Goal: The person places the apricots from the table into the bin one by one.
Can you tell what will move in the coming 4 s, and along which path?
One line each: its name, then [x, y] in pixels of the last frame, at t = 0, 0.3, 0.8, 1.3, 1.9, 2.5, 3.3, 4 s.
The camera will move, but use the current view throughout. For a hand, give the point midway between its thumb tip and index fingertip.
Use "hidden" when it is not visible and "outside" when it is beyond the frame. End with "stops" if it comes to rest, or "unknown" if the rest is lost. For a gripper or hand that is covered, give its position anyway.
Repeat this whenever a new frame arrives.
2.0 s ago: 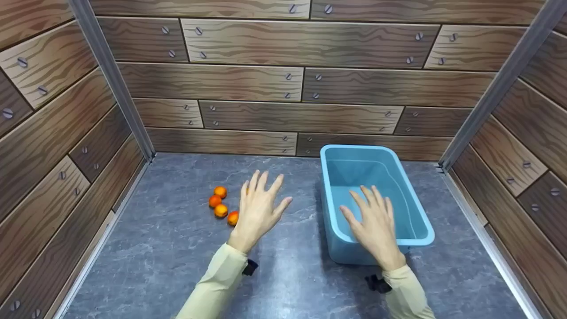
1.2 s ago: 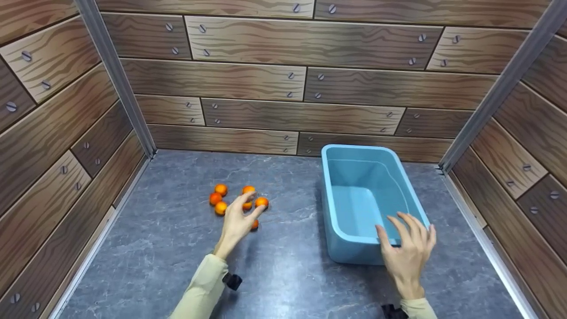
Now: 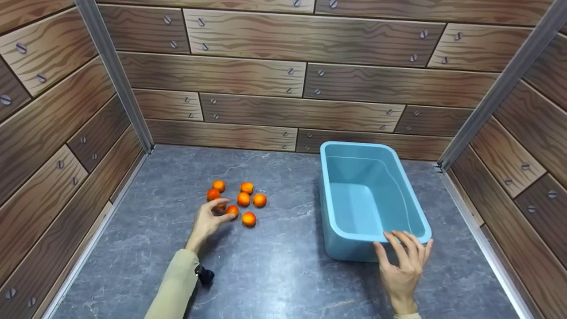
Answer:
yellow-orange apricot: [220, 206] [220, 206] [220, 204] [218, 209] [216, 211] [221, 199] [253, 182] [295, 170]
left hand: [241, 210] [233, 205] [233, 206] [231, 210] [231, 212] [236, 200] [268, 184] [307, 173]

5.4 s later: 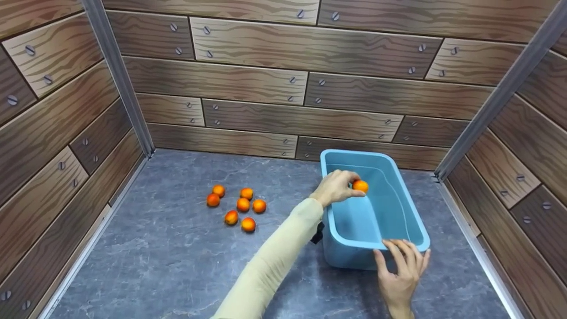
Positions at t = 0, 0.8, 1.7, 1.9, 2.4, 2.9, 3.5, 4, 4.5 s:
yellow-orange apricot: [360, 187] [355, 191] [341, 204] stops
left hand: [370, 192] [366, 198] [363, 186] [357, 184] [328, 186] [301, 188] [267, 195] [237, 196] [228, 201]

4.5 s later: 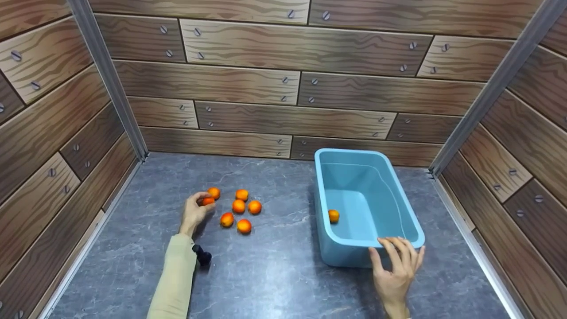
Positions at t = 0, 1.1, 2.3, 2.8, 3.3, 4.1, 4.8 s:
red-orange apricot: [208, 202] [212, 193] [264, 177] [282, 173] [309, 170] [350, 174] [358, 180]
left hand: [224, 203] [227, 193] [278, 180] [294, 176] [320, 174] [360, 179] [367, 185]

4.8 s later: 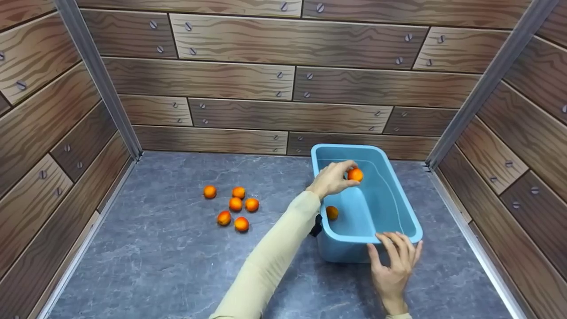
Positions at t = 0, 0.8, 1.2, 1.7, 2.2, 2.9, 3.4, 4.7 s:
red-orange apricot: [355, 175] [354, 180] [344, 206] stops
left hand: [365, 180] [364, 183] [367, 178] [358, 181] [295, 180] [240, 181] [225, 186] [229, 187]

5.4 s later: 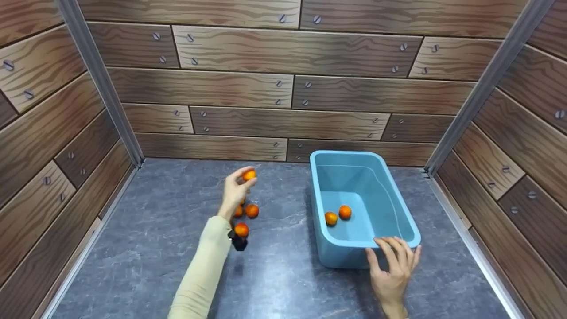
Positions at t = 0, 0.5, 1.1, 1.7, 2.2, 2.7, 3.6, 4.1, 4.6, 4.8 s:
orange apricot: [250, 175] [281, 170] [318, 165] [337, 168] [354, 176] [356, 184] [368, 231] hidden hidden hidden
left hand: [264, 177] [294, 172] [329, 169] [349, 172] [365, 179] [367, 188] [364, 190] [351, 182] [323, 182] [313, 183]

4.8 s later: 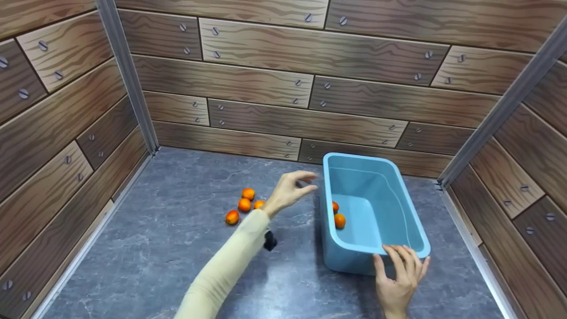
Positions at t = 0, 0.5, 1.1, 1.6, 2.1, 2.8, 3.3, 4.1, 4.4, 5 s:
red and yellow apricot: [232, 217] [232, 217] [232, 217] [232, 217] [233, 216] [235, 205] [250, 192] [287, 180] [306, 177] [353, 177]
left hand: [324, 185] [295, 186] [263, 196] [249, 214] [248, 219] [251, 209] [265, 196] [298, 185] [317, 181] [363, 182]

